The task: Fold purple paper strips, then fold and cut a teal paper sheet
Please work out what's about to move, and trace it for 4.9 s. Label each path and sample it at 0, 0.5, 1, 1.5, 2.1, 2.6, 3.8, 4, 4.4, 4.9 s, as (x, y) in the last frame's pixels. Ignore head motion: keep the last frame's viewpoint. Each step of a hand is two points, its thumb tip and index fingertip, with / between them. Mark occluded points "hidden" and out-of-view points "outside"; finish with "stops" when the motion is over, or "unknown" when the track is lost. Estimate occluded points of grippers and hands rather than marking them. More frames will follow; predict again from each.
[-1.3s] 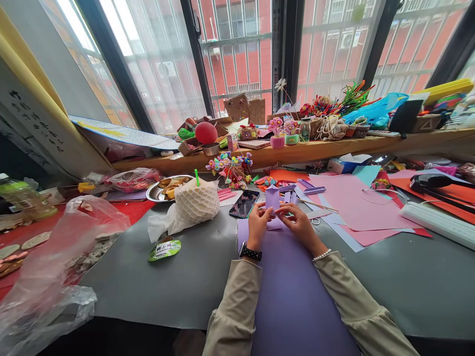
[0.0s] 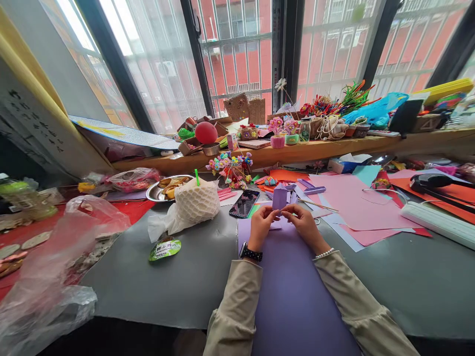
small purple paper piece: (279, 200) (279, 198) (274, 201) (274, 202) (269, 201) (268, 202) (268, 204) stops
right hand: (283, 212)/(283, 213) (285, 211)/(288, 202) (286, 209)/(283, 212) (285, 210)/(283, 213) (281, 214)/(280, 215) (280, 215)/(279, 217) (283, 211)/(283, 214) stops

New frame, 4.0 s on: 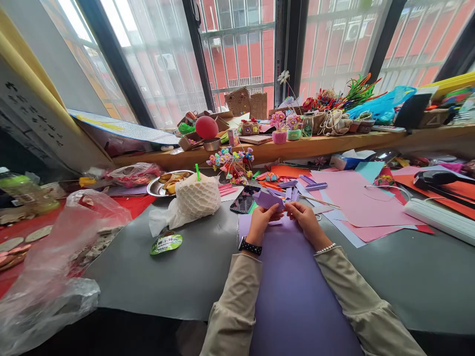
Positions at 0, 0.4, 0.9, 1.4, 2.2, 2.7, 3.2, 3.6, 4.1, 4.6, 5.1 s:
left hand: (280, 205)/(281, 208) (283, 206)/(281, 211) (284, 207)/(283, 211) (284, 207)/(283, 210) (287, 210)/(285, 213) (288, 212)/(285, 212) (286, 209)/(284, 212) (280, 204)/(280, 207) stops

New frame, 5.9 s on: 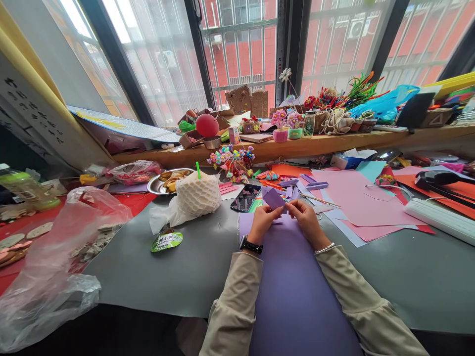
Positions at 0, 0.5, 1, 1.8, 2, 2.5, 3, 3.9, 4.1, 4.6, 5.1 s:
small purple paper piece: (275, 199) (272, 197) (274, 206) (281, 217) (281, 217) (284, 217) (290, 218) stops
left hand: (285, 208)/(282, 214) (281, 205)/(279, 208) (265, 195)/(261, 188) (282, 206)/(281, 207) (279, 203)/(278, 206) (281, 204)/(280, 208) (281, 205)/(286, 208) (283, 209)/(286, 209) stops
right hand: (288, 204)/(289, 210) (287, 204)/(286, 208) (288, 202)/(288, 208) (287, 205)/(285, 203) stops

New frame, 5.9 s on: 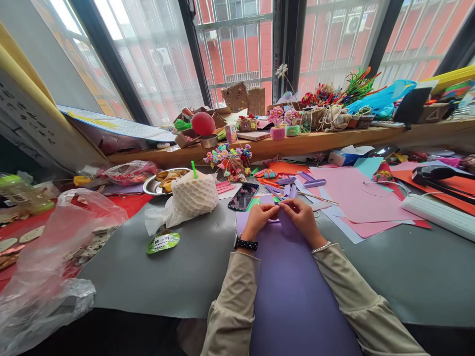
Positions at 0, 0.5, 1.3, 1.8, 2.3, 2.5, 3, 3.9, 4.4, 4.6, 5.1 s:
small purple paper piece: (288, 220) (288, 220) (285, 218) (284, 217) (282, 218) (283, 218) (286, 223) (277, 220) (278, 220) (278, 220) (288, 205)
right hand: (282, 205)/(281, 204) (284, 203)/(283, 205) (289, 199)/(282, 206) (286, 200)/(282, 205) (283, 204)/(282, 207) (284, 204)/(284, 208) (282, 206)/(282, 208) (283, 203)/(286, 210) (284, 203)/(287, 209) (285, 202)/(287, 209) (299, 194)/(298, 199)

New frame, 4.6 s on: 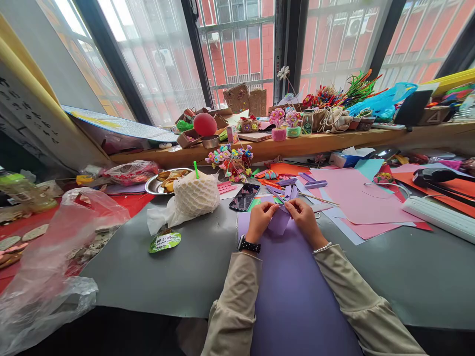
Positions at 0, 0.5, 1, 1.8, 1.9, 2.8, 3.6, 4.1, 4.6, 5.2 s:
small purple paper piece: (279, 221) (289, 205) (280, 202) (277, 204) (277, 204) (278, 208) stops
left hand: (279, 205)/(280, 211) (283, 205)/(282, 209) (275, 203)/(274, 205) (272, 204)/(273, 201) (273, 203)/(273, 202) (274, 203)/(274, 205) stops
right hand: (286, 203)/(288, 210) (300, 195)/(299, 200) (292, 199)/(292, 196) (289, 205)/(285, 201) (289, 205)/(285, 201) (287, 203)/(284, 204) (286, 204)/(284, 203) stops

